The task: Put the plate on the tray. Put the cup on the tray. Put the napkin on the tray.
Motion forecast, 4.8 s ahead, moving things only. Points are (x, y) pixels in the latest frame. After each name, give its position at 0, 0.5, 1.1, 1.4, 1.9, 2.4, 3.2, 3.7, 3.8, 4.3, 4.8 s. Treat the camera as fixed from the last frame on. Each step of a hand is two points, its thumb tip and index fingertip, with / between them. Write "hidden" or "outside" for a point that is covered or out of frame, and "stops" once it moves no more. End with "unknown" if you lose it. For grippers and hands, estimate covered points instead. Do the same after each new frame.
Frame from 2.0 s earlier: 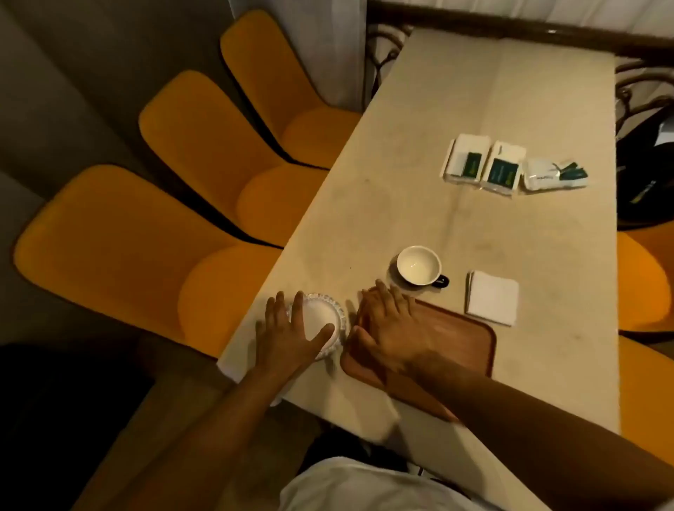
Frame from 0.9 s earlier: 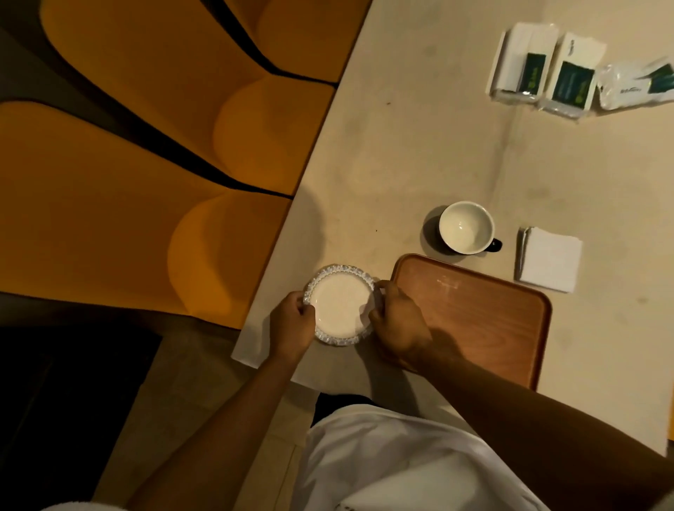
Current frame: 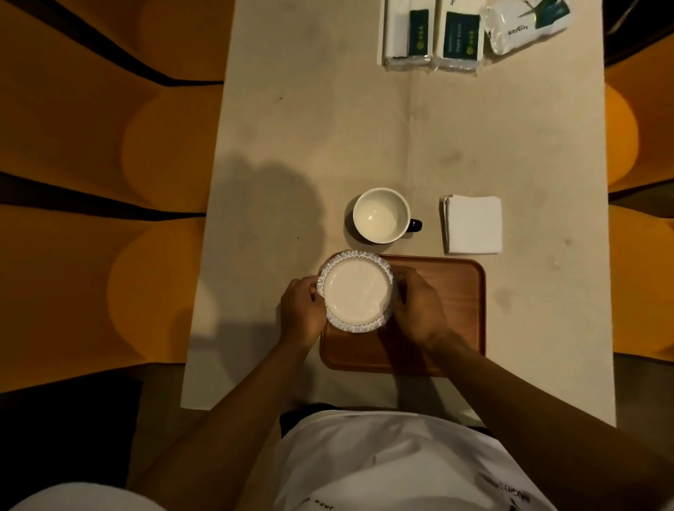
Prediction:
white cup with black handle: (381, 216) (381, 216) (381, 216) (381, 216) (382, 215) (431, 256) (468, 280) stops
left hand: (314, 295)/(321, 283) (315, 293)/(322, 282) (317, 291)/(320, 280) (325, 254)/(322, 245) (355, 215)/(361, 201) (403, 264)/(401, 244) (440, 284)/(432, 263) (435, 280)/(431, 260) (435, 280)/(431, 261) (440, 229)/(441, 238) (457, 224)/(445, 224)
right hand: (387, 289)/(389, 272) (391, 283)/(390, 269) (390, 284)/(392, 268) (417, 241)/(423, 227) (402, 231)/(404, 206) (461, 264)/(455, 237) (495, 284)/(486, 260) (487, 284)/(477, 260) (487, 283)/(479, 259) (518, 246)/(517, 237) (496, 221)/(497, 231)

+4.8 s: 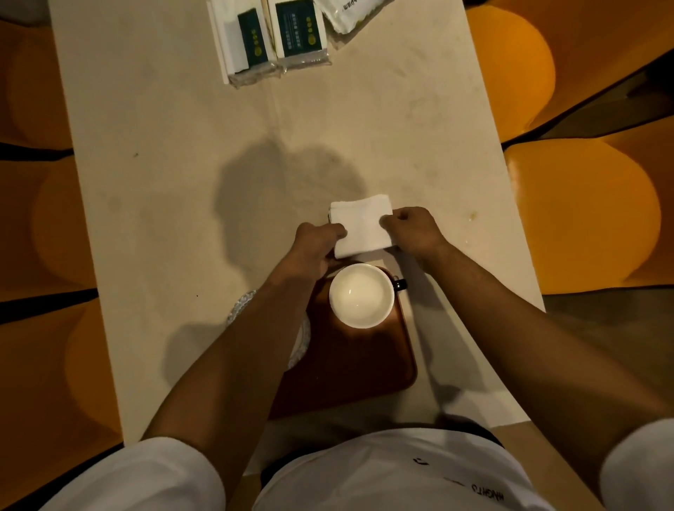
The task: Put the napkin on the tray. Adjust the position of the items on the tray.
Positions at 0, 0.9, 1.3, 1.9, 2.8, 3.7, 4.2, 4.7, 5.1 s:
folded white napkin: (362, 225) (336, 347) (366, 374) (369, 356) (373, 360) stops
left hand: (347, 236)/(341, 236) (304, 363)/(309, 336) (341, 389)/(340, 367) (349, 374)/(341, 350) (351, 377)/(343, 349) (226, 351)/(225, 343) (228, 342)/(228, 330) (227, 342)/(227, 333) (230, 353)/(230, 344)
right hand: (385, 221)/(388, 232) (371, 353)/(367, 335) (393, 368)/(394, 367) (399, 347)/(401, 339) (400, 359)/(402, 329) (300, 321)/(303, 315) (303, 314)/(301, 304) (305, 317)/(305, 307) (307, 329)/(306, 322)

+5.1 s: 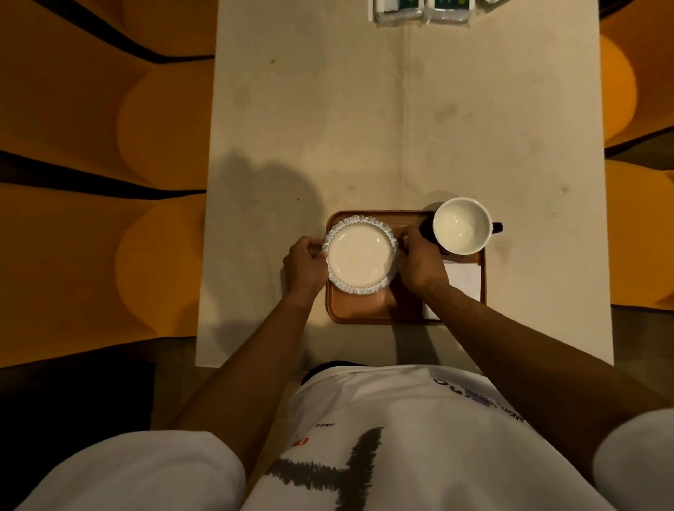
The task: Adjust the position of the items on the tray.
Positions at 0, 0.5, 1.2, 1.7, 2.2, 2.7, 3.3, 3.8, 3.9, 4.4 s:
white plate with patterned rim: (360, 254) (360, 271) (360, 286) stops
white cup with black handle: (462, 225) (462, 225) (462, 225) (462, 225) (462, 225) (458, 227) (454, 227) (439, 227) (432, 227) (419, 227)
left hand: (322, 254)/(321, 248) (322, 268)/(322, 263) (321, 284)/(322, 278) (321, 287)/(322, 280) (316, 275)/(315, 268) (422, 220)/(422, 210) (433, 225)/(436, 208) (414, 227)/(415, 209) (407, 228)/(408, 210) (392, 230)/(395, 213)
right hand: (399, 249)/(399, 243) (396, 266)/(395, 257) (393, 280)/(398, 272) (394, 282)/(398, 271) (405, 272)/(404, 271) (500, 228)/(504, 213) (490, 230)/(483, 210) (473, 229)/(464, 209) (467, 229)/(457, 209) (454, 228)/(443, 210)

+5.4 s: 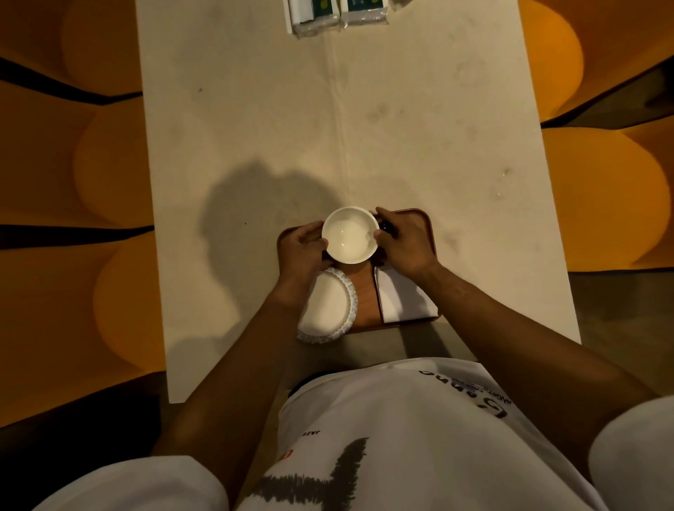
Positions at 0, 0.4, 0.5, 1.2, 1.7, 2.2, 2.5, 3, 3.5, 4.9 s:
left hand: (328, 240)/(323, 226) (367, 280)/(369, 273) (385, 296)/(398, 283) (387, 302)/(399, 270) (392, 306)/(386, 267) (396, 305)/(383, 270) (404, 309)/(395, 274) (407, 316)/(397, 271) (396, 317)/(392, 278) (359, 320)/(335, 281)
right hand: (379, 230)/(380, 210) (424, 268)/(425, 263) (420, 287)/(426, 276) (432, 302)/(435, 293) (426, 270)/(426, 263) (423, 273)/(423, 261) (407, 308)/(414, 267) (404, 316)/(412, 259) (404, 314)/(414, 261) (393, 303)/(406, 267)

